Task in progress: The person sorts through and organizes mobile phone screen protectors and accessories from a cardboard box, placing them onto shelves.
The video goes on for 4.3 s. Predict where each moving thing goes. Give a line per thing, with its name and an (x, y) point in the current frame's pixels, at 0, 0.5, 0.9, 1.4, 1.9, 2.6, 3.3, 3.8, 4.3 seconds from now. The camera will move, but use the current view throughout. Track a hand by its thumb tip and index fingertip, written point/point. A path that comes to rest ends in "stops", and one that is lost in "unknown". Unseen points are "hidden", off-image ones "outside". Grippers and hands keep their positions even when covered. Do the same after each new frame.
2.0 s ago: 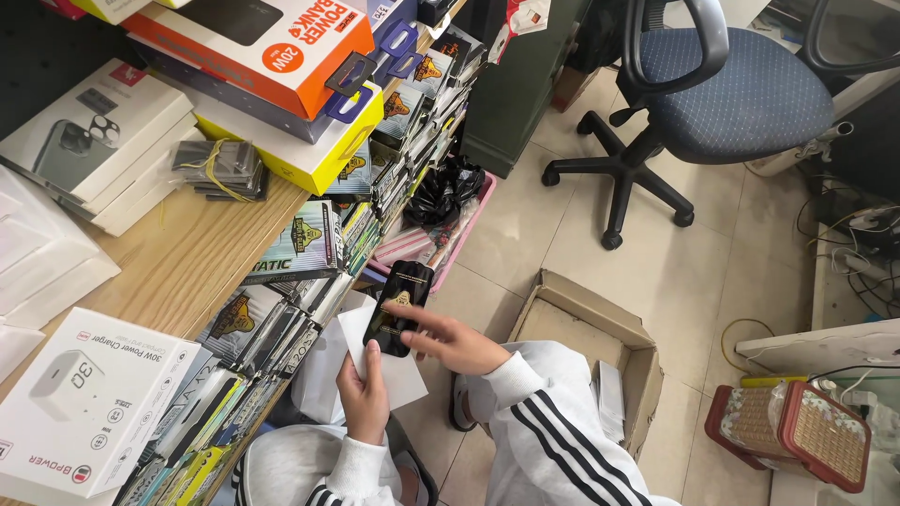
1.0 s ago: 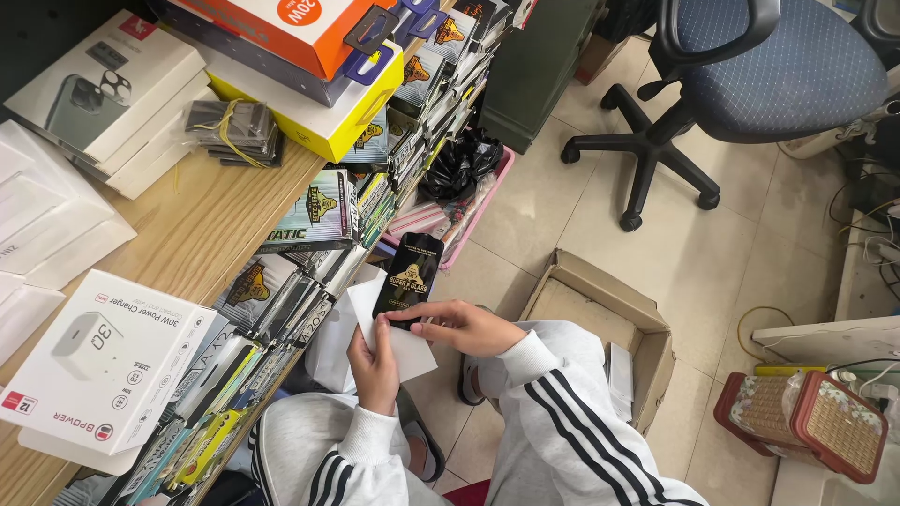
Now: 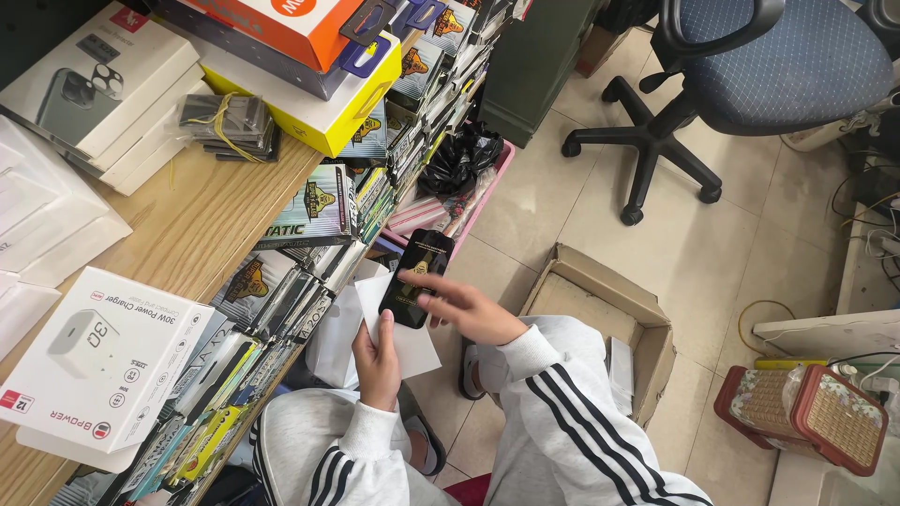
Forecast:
right hand: (422, 300)/(402, 276) (433, 281)/(431, 238) (418, 321)/(394, 310) (433, 285)/(427, 249) (434, 289)/(424, 255) (422, 302)/(408, 268) (417, 320)/(392, 306) (417, 315)/(394, 294) (427, 294)/(417, 253)

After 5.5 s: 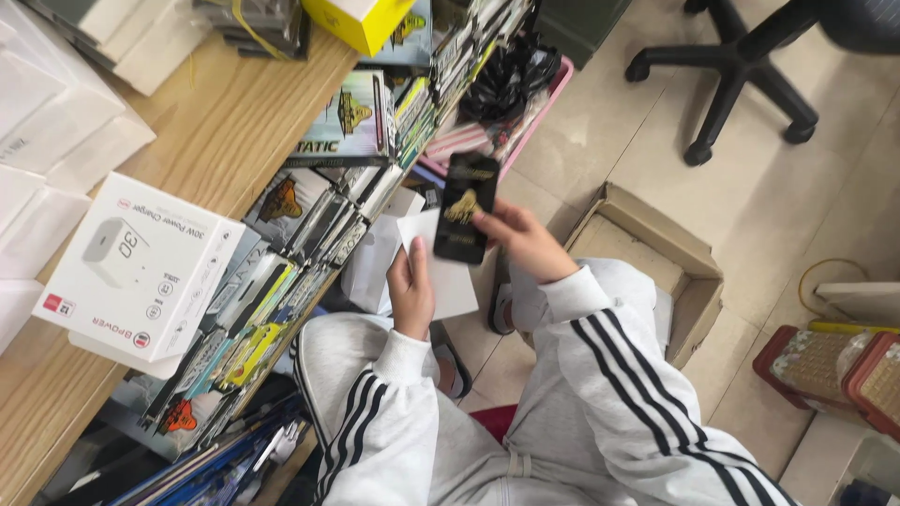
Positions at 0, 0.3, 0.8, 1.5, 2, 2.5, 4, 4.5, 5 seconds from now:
black screen protectors with gold logo: (465, 208) (523, 155) (494, 167) (487, 173) (486, 178) (479, 188) hidden hidden hidden
single white paper sleeve: (440, 270) (462, 271) (464, 272) (461, 271) (460, 275) (462, 276) (458, 281) (480, 289) (493, 301)
left hand: (417, 246)/(433, 244) (452, 250)/(465, 255) (454, 251)/(467, 251) (449, 249)/(462, 256) (449, 246)/(459, 261) (449, 247)/(457, 264) (450, 252)/(456, 261) (480, 262)/(478, 266) (500, 284)/(489, 283)
right hand: (476, 215)/(472, 215) (522, 172)/(516, 172) (490, 190)/(489, 183) (485, 194)/(489, 204) (485, 195)/(488, 200) (477, 204)/(488, 214) (474, 222)/(481, 229) (502, 208)/(501, 209) (632, 206)/(628, 208)

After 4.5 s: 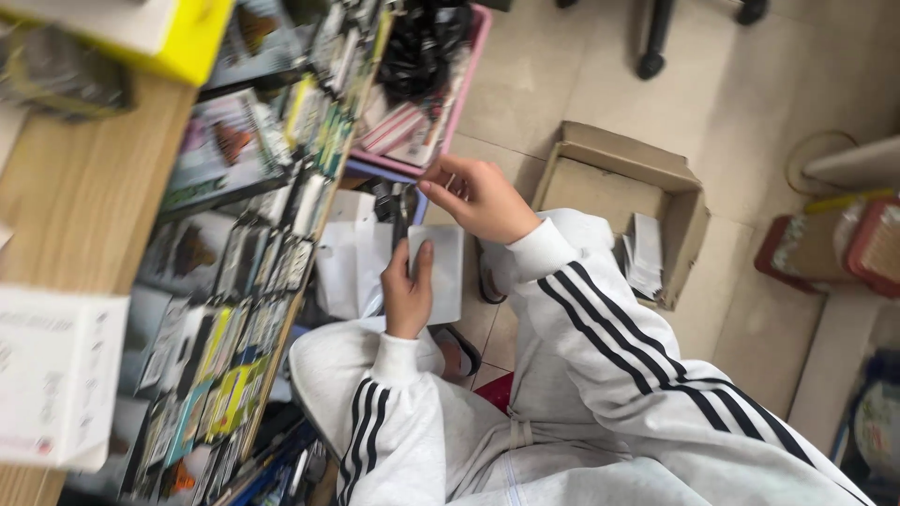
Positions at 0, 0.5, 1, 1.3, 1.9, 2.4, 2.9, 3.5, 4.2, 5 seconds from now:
single white paper sleeve: (437, 273) (457, 280) (476, 269) (486, 265) (485, 258) (486, 249) (454, 256) (419, 273) hidden hidden
stack of white paper sleeves: (644, 254) (644, 254) (644, 254) (644, 254) (642, 230) (663, 230) (637, 125) (404, 369) (397, 335) (438, 372)
left hand: (430, 246)/(432, 249) (461, 262)/(450, 263) (480, 254)/(473, 254) (489, 249)/(484, 249) (491, 244)/(485, 248) (492, 235)/(486, 238) (427, 230)/(437, 213) (400, 260)/(417, 251) (377, 273)/(425, 261) (457, 267)/(503, 293)
right hand: (426, 189)/(426, 190) (587, 145)/(584, 148) (647, 249)/(666, 250) (656, 250)/(675, 243) (621, 265)/(649, 241) (657, 254)/(671, 246) (649, 175)/(658, 139) (497, 317)/(454, 306) (459, 290)/(428, 309) (463, 259)/(439, 246)

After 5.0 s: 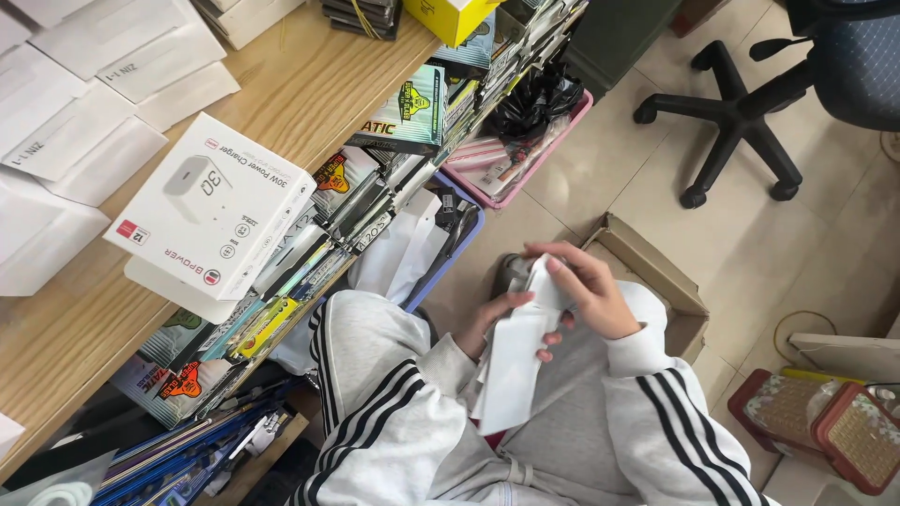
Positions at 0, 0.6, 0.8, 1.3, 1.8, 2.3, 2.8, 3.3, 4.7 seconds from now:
stack of white paper sleeves: (517, 344) (489, 282) (522, 288) (515, 303) (500, 280) (481, 268) (502, 265) (515, 260) (442, 254)
silver and black anti-static protector box: (639, 316) (639, 316) (639, 316) (639, 316) (639, 316) (639, 316) (639, 316) (635, 307) (540, 253)
left hand: (527, 273)/(560, 308) (481, 265)/(454, 212) (552, 309)/(482, 223) (551, 305)/(539, 259) (529, 265)/(489, 218) (484, 233)/(463, 215) (506, 228)/(483, 224) (518, 225)/(497, 222) (434, 228)/(417, 198)
right hand: (548, 262)/(527, 247) (518, 293)/(495, 298) (525, 299)/(504, 296) (520, 301)/(507, 289) (524, 299)/(511, 285) (666, 303)/(672, 305) (616, 360)/(635, 344) (617, 347)/(637, 328) (511, 291)/(517, 216)

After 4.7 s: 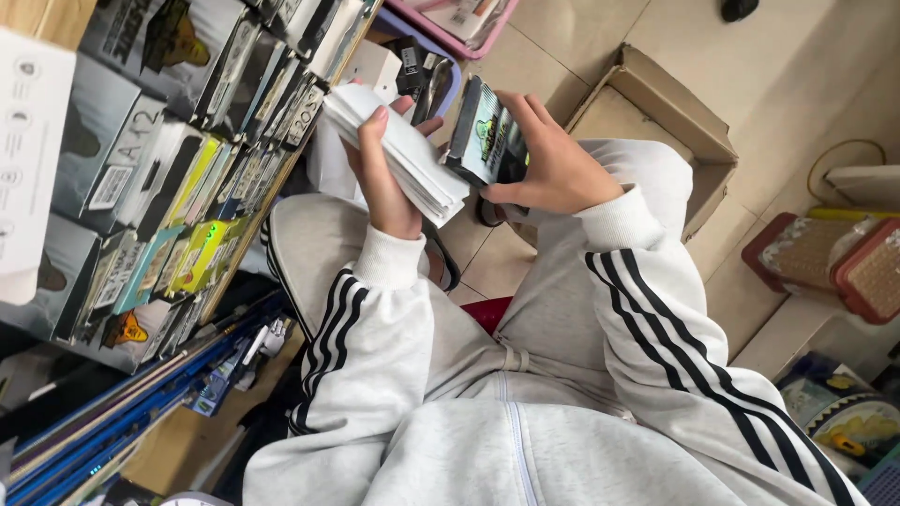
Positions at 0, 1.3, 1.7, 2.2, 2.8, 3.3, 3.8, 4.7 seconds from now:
stack of white paper sleeves: (398, 155) (368, 148) (365, 153) (372, 134) hidden hidden hidden hidden
silver and black anti-static protector box: (494, 143) (498, 190) (503, 190) (498, 190) (491, 147) (489, 140) (493, 136) (450, 93)
left hand: (379, 121)/(360, 81) (358, 127)/(302, 91) (345, 130)/(321, 84) (379, 116)/(319, 78) (412, 118)/(416, 69) (429, 123)/(435, 69) (429, 135)/(442, 63) (399, 121)/(392, 98)
right hand: (491, 195)/(492, 94) (502, 229)/(469, 143) (496, 224)/(459, 145) (490, 210)/(456, 142) (481, 195)/(476, 85) (486, 196)/(476, 81) (488, 193)/(483, 74) (509, 111)/(556, 39)

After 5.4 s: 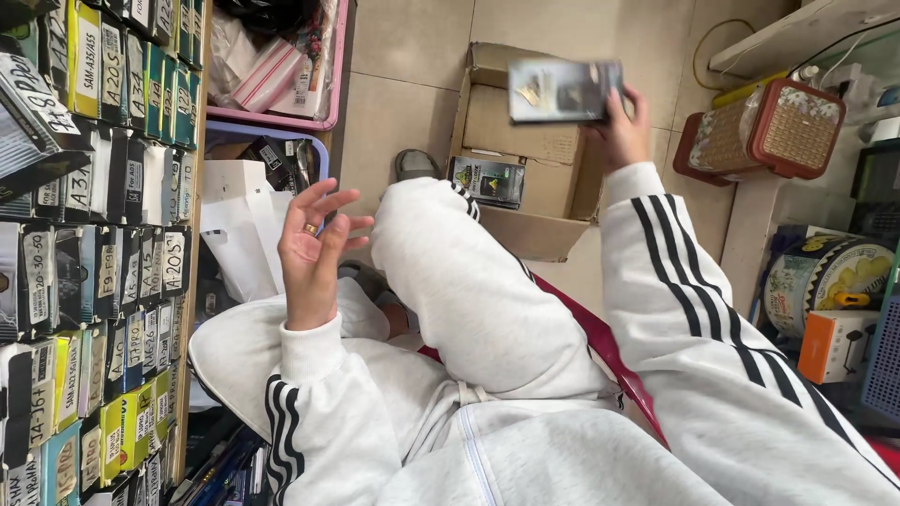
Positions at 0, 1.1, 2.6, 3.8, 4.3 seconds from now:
silver and black anti-static protector box: (565, 91) (503, 190) hidden hidden hidden
holographic anti-static box with gold logo: hidden hidden hidden (195, 414) (255, 161)
left hand: (348, 221)/(332, 183) (359, 240)/(353, 219) outside (405, 200)/(389, 184) (182, 247)/(228, 197)
right hand: (613, 92)/(618, 83) (520, 190)/(521, 181) outside (195, 337)/(190, 318) (284, 82)/(263, 91)

